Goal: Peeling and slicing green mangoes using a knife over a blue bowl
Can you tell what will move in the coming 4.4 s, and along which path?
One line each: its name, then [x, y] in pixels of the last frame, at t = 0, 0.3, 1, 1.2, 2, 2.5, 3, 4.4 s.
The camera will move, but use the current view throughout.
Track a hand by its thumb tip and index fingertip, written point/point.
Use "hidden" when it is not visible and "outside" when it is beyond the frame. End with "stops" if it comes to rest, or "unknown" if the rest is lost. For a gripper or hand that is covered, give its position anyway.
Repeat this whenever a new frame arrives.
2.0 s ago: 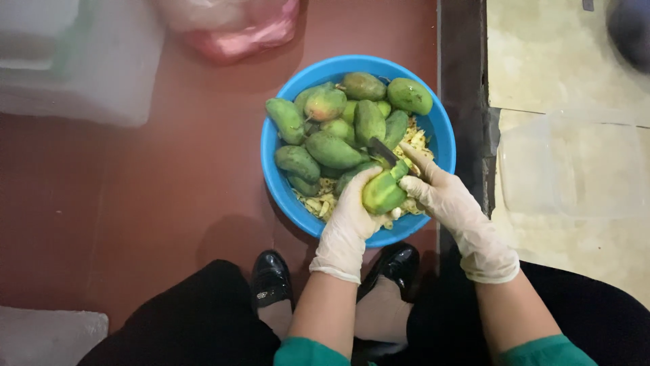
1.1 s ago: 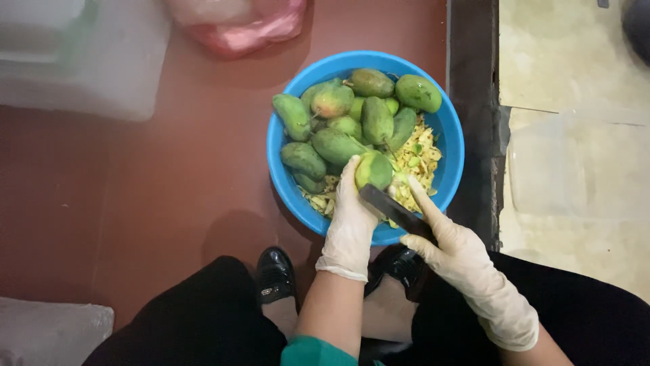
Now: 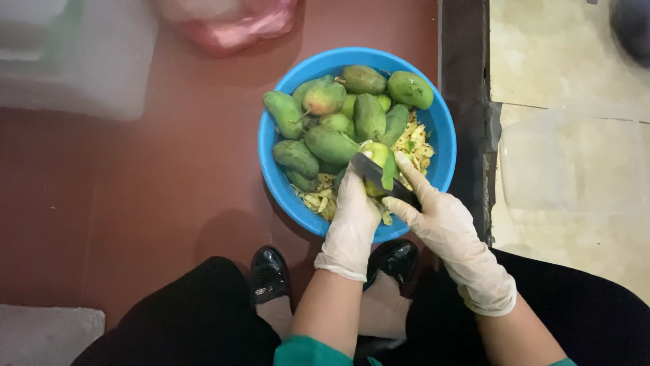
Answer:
green mango with yellow flesh: [379, 166] [383, 171] [372, 167] [389, 182] [385, 197] [405, 217] [375, 176] [381, 172]
dark-bladed knife: [391, 183] [390, 176] [407, 187] [402, 158] [401, 160] [445, 203] [444, 221] [406, 199]
left hand: [367, 150]/[372, 150] [362, 158]/[372, 145] [363, 147]/[364, 150] [384, 153]/[380, 157] [379, 171]/[381, 172] [407, 197]/[418, 199] [361, 144]/[369, 152] [366, 149]/[372, 155]
right hand: [383, 205]/[396, 161] [384, 194]/[398, 154] [399, 204]/[409, 163] [413, 186]/[419, 155] [419, 192]/[412, 159] [422, 174]/[407, 161] [429, 187]/[425, 162] [408, 223]/[418, 173]

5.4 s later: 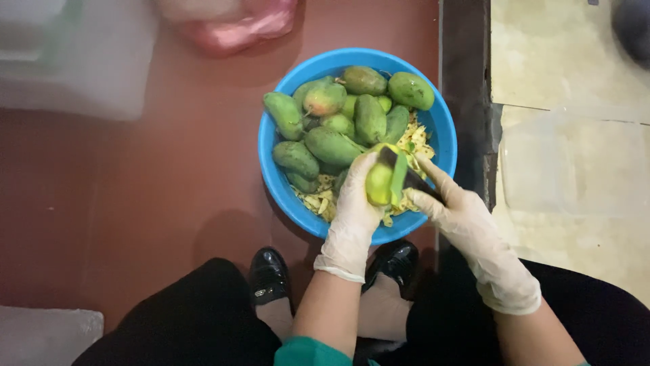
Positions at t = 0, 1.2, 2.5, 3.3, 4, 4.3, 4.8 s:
green mango with yellow flesh: [384, 178] [375, 178] [385, 173] [385, 176] [375, 169] [375, 168] [384, 171]
dark-bladed knife: [411, 178] [429, 226] [398, 194] [407, 166] [414, 193] [412, 194] [417, 189]
left hand: [377, 150]/[373, 154] [365, 151]/[373, 156] [370, 154]/[374, 161] [376, 148]/[372, 143] [365, 148]/[361, 143] [364, 148]/[360, 143] [375, 149]/[371, 140]
right hand: [406, 196]/[416, 162] [409, 180]/[400, 198] [401, 217]/[413, 171] [419, 189]/[421, 162] [407, 213]/[418, 169] [405, 219]/[417, 171] [412, 211]/[420, 178]

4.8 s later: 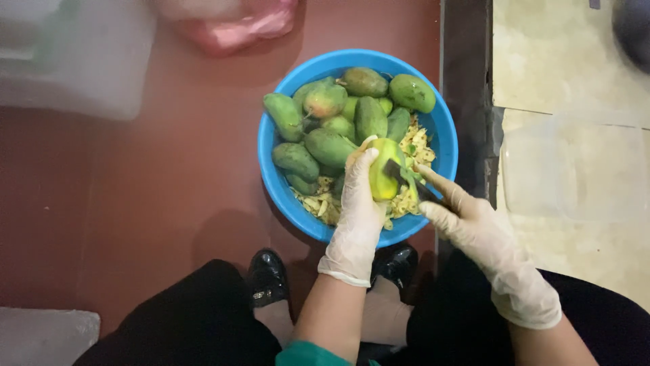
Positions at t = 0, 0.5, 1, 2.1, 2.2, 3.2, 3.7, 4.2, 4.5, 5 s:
green mango with yellow flesh: [385, 170] [385, 180] [382, 173] [388, 176] [385, 175] [371, 171] [371, 175] [387, 193] [370, 172] [361, 168]
dark-bladed knife: [418, 188] [405, 162] hidden [399, 179] [396, 175] [408, 185] [407, 176] [430, 204] [428, 228] [394, 208]
left hand: [377, 147]/[372, 138] [379, 151]/[375, 143] [400, 193]/[372, 156] [374, 149]/[378, 156] [374, 149]/[378, 155] [365, 147]/[367, 149] [367, 154]/[371, 154] [385, 177]/[390, 171] [354, 149]/[364, 158] [349, 144]/[361, 153]
right hand: [414, 210]/[421, 176] [408, 182]/[409, 154] [434, 179]/[425, 156] [389, 194]/[404, 156] [386, 192]/[401, 155] [399, 200]/[409, 165] [407, 195]/[410, 167] [416, 153]/[401, 156] [408, 188]/[403, 191] [394, 232]/[403, 179]

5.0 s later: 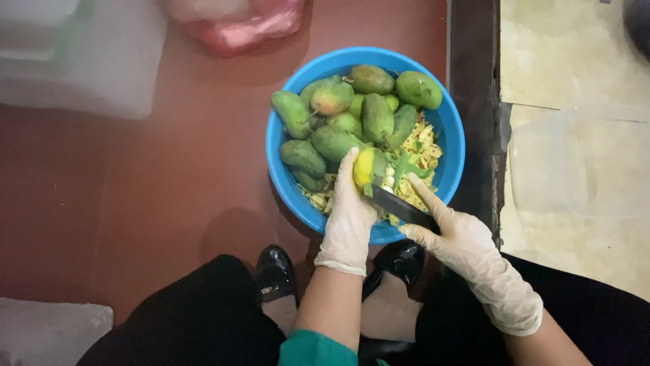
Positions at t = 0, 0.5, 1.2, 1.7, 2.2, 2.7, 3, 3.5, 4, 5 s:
green mango with yellow flesh: [370, 170] [377, 174] [386, 178] [379, 174] [384, 188] [380, 189] [385, 198] [377, 201] [366, 193] [372, 170]
dark-bladed knife: [402, 209] [401, 199] [420, 171] [408, 193] [409, 170] [415, 185] [408, 168] [439, 186] [417, 211] [413, 230]
left hand: [358, 145]/[369, 154] [361, 151]/[371, 159] [380, 149]/[385, 160] [370, 151]/[375, 155] [379, 164]/[380, 168] [374, 170]/[380, 163] [374, 184]/[385, 171] [362, 188]/[411, 184] [362, 176]/[412, 164] [352, 153]/[378, 138]
right hand: [402, 234]/[411, 181] [397, 219]/[411, 174] [416, 180]/[418, 161] [400, 209]/[413, 175] [400, 184]/[406, 156] [419, 210]/[422, 174] [418, 188]/[417, 163] [449, 188]/[438, 168] [406, 236]/[422, 173] [416, 260]/[430, 189]

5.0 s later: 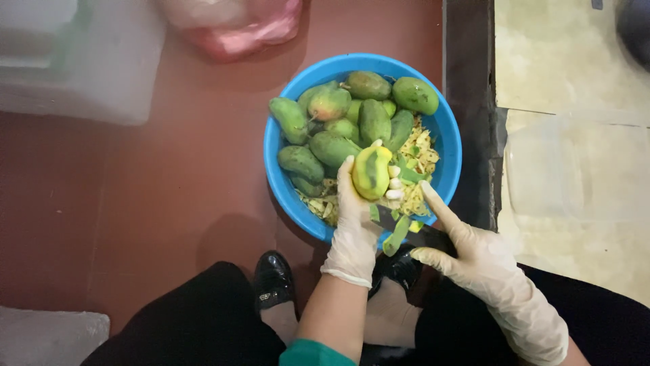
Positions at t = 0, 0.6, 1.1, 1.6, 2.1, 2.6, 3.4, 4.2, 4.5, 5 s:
green mango with yellow flesh: [372, 173] [383, 174] [377, 172] [378, 176] [387, 176] [389, 182] [395, 182] [388, 191] [363, 179] [374, 172]
dark-bladed knife: [414, 233] [418, 215] [416, 211] [418, 203] [416, 203] [418, 188] [421, 150] [431, 194] [447, 190] [441, 220]
left hand: [351, 157]/[377, 141] [364, 157]/[381, 156] [357, 155]/[370, 155] [362, 156]/[374, 157] [370, 158]/[384, 150] [378, 154]/[384, 154] [381, 154]/[394, 158] [374, 169]/[384, 167] [341, 159]/[371, 163] [347, 153]/[377, 151]
right hand: [418, 262]/[430, 191] [418, 241]/[439, 173] [410, 234]/[434, 168] [417, 222]/[429, 170] [414, 221]/[428, 167] [408, 205]/[422, 161] [430, 170]/[443, 141] [439, 219]/[455, 156] [456, 230]/[476, 164] [431, 230]/[427, 183]

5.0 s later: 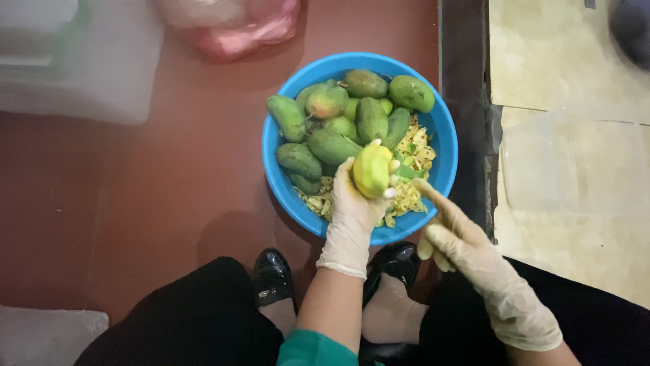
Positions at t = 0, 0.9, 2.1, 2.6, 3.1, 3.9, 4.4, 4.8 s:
green mango with yellow flesh: [373, 171] [388, 171] [388, 173] [392, 174] [396, 177] [391, 178] [396, 183] [397, 183]
dark-bladed knife: [439, 219] [394, 201] [394, 200] [397, 201] [395, 193] [384, 184] [393, 194] [387, 180]
left hand: [346, 152]/[375, 150] [370, 148]/[378, 159] [372, 152]/[381, 153] [376, 154]/[387, 152] [373, 156]/[391, 152] [374, 157]/[395, 143] [375, 158]/[394, 152] [383, 158]/[401, 157]
right hand: [429, 229]/[426, 182] [402, 236]/[409, 174] [404, 227]/[408, 173] [406, 229]/[410, 170] [403, 220]/[413, 175] [401, 210]/[408, 180] [398, 228]/[413, 158] [402, 216]/[411, 163]

